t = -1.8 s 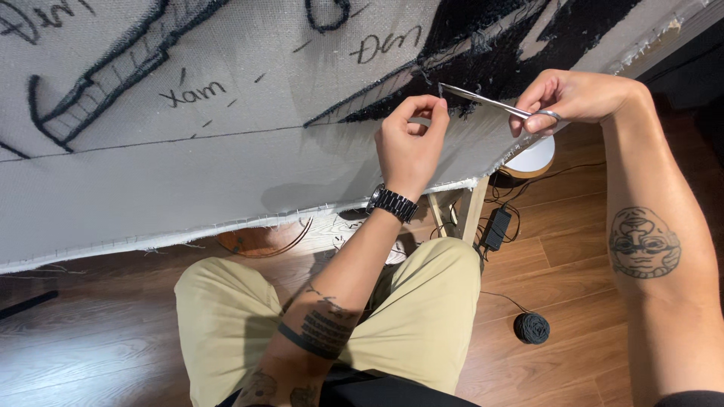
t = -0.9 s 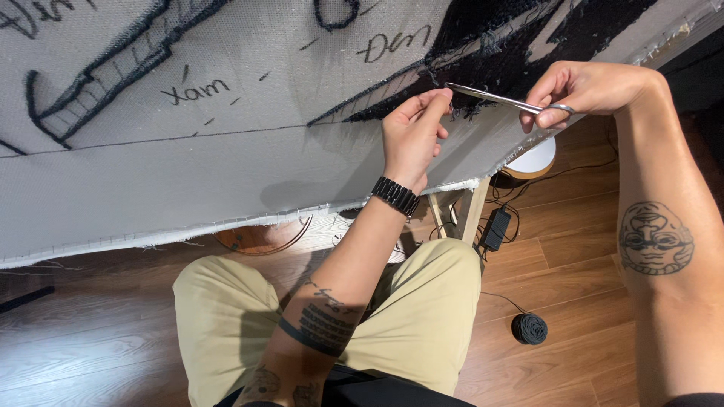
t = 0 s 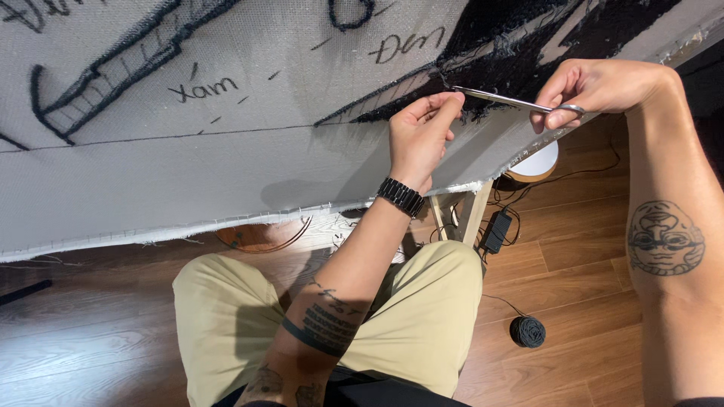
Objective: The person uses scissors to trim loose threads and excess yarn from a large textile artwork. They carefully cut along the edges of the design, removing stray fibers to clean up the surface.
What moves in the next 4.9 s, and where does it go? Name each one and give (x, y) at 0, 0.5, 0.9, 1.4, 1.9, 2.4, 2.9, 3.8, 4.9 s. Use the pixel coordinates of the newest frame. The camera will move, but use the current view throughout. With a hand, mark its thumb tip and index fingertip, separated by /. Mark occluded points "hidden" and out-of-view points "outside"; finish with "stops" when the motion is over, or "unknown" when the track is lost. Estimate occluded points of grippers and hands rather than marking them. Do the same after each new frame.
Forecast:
metal scissors: (518, 104) (521, 107) (538, 98) (525, 99) (520, 96) (517, 94) stops
left hand: (459, 95)/(461, 99) (460, 99)/(459, 101) (459, 99)/(453, 98) (434, 89)/(440, 91) (446, 89)/(422, 83) (431, 66)/(432, 70) (443, 79)/(445, 81) (443, 91)/(448, 96) (440, 75)/(443, 81)
right hand: (547, 128)/(543, 137) (545, 134)/(561, 141) (573, 131)/(558, 132) (560, 130)/(542, 135) (553, 127)/(537, 131) (549, 126)/(536, 130) (545, 125)/(531, 127) (545, 128)/(542, 132) (547, 126)/(533, 127)

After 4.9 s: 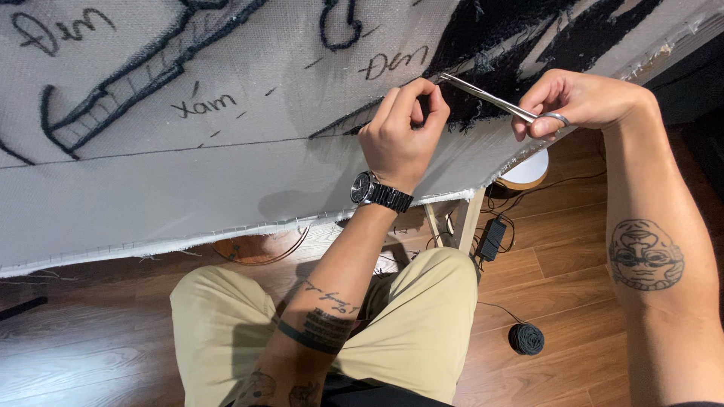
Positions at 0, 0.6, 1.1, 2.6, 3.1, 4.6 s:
metal scissors: (502, 104) (498, 101) (510, 112) (488, 101) (495, 78) (504, 72)
left hand: (430, 90)/(433, 96) (430, 96)/(434, 102) (439, 113)/(444, 119) outside (468, 7)/(464, 4) (480, 72)/(476, 62)
right hand: (533, 136)/(521, 138) (527, 131)/(517, 134) (548, 142)/(535, 146) (478, 139)/(502, 145) (471, 129)/(525, 113) (519, 94)/(536, 84)

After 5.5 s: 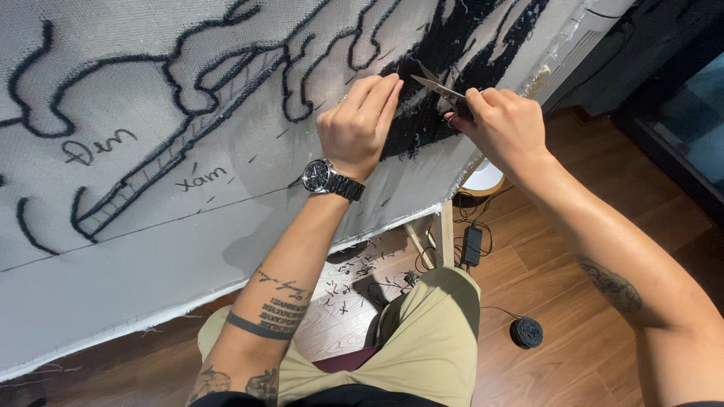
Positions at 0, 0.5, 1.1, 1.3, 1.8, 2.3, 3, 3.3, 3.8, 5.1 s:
left hand: (397, 85)/(395, 78) (405, 86)/(403, 82) (410, 92)/(400, 89) (392, 68)/(392, 67) (412, 62)/(411, 56) (404, 77)/(406, 76) (405, 79)/(408, 78) (405, 82)/(408, 79) (422, 98)/(423, 89) (395, 77)/(394, 68)
right hand: (452, 118)/(481, 112) (443, 101)/(466, 106) (458, 126)/(473, 110) (450, 121)/(479, 118) (454, 114)/(484, 116) (443, 106)/(475, 108) (454, 96)/(472, 108) (442, 116)/(472, 117) (454, 123)/(471, 107) (437, 117)/(467, 117)

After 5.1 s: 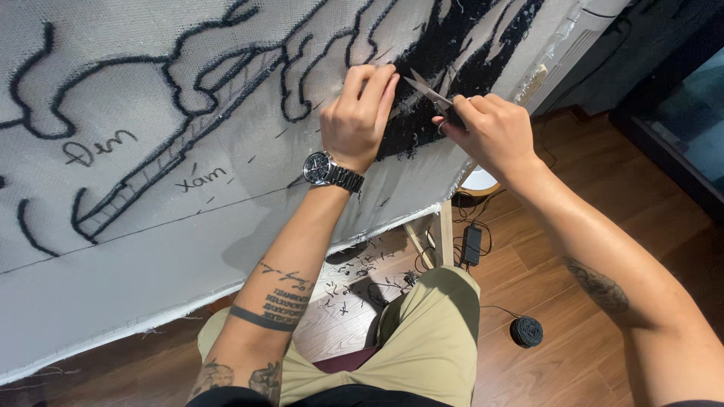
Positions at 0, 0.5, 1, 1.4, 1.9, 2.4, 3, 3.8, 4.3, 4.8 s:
metal scissors: (439, 102) (435, 97) (434, 98) (458, 99) (455, 100) (462, 77) (419, 90) (424, 164) (477, 103) (455, 69)
left hand: (392, 77)/(391, 68) (392, 82)/(391, 77) (395, 87)/(394, 79) (411, 65)/(403, 58) (406, 67)/(406, 65) (379, 140)/(381, 134) (369, 226)/(363, 218) (388, 168)/(386, 158) (459, 4)/outside (467, 11)/(462, 7)
right hand: (435, 117)/(464, 116) (440, 102)/(461, 105) (443, 98)/(458, 108) (457, 121)/(480, 117) (444, 120)/(473, 119) (430, 84)/(439, 84) (402, 71)/(406, 71) (430, 202)/(419, 183) (458, 141)/(481, 143) (450, 103)/(464, 86)

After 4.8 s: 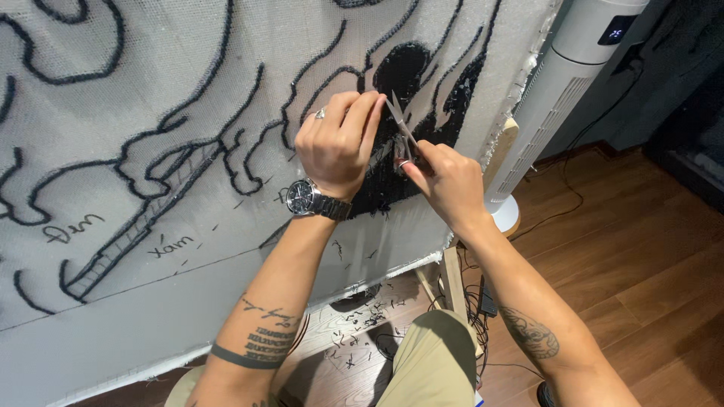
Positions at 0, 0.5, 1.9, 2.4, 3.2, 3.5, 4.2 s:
metal scissors: (406, 135) (402, 137) (439, 149) (443, 141) (444, 139) (438, 139) (436, 139)
left hand: (381, 96)/(376, 92) (384, 98)/(379, 96) (407, 101)/(404, 91) (409, 109)/(401, 95) (409, 104)/(404, 98) (411, 107)/(409, 103) (412, 111)/(413, 108)
right hand: (404, 165)/(417, 148) (402, 155)/(411, 142) (428, 174)/(447, 179) (440, 169)/(452, 161) (443, 164)/(456, 154) (438, 161)/(450, 147) (436, 156)/(448, 147)

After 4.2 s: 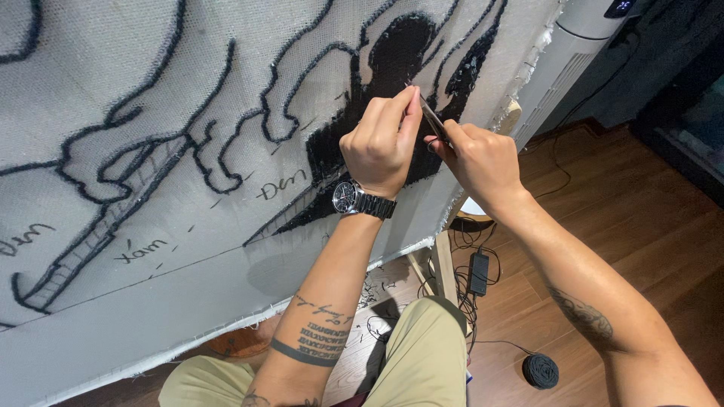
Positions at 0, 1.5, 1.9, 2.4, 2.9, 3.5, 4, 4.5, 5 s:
metal scissors: (436, 123) (434, 129) (450, 143) (446, 136) (439, 137) (444, 146) (441, 143) (440, 142) (447, 148)
left hand: (412, 95)/(413, 91) (390, 108)/(389, 102) (415, 135)/(396, 136) (405, 137)/(408, 131) (406, 137)/(409, 129) (408, 140)/(413, 133) (413, 139)/(419, 134) (412, 141)/(418, 134) (424, 159)/(430, 160)
right hand: (435, 143)/(448, 132) (438, 154)/(452, 136) (449, 163)/(464, 147) (455, 147)/(464, 132) (455, 147)/(457, 136) (455, 159)/(457, 150) (452, 156)/(455, 143) (459, 157)/(456, 143) (460, 160)/(459, 147)

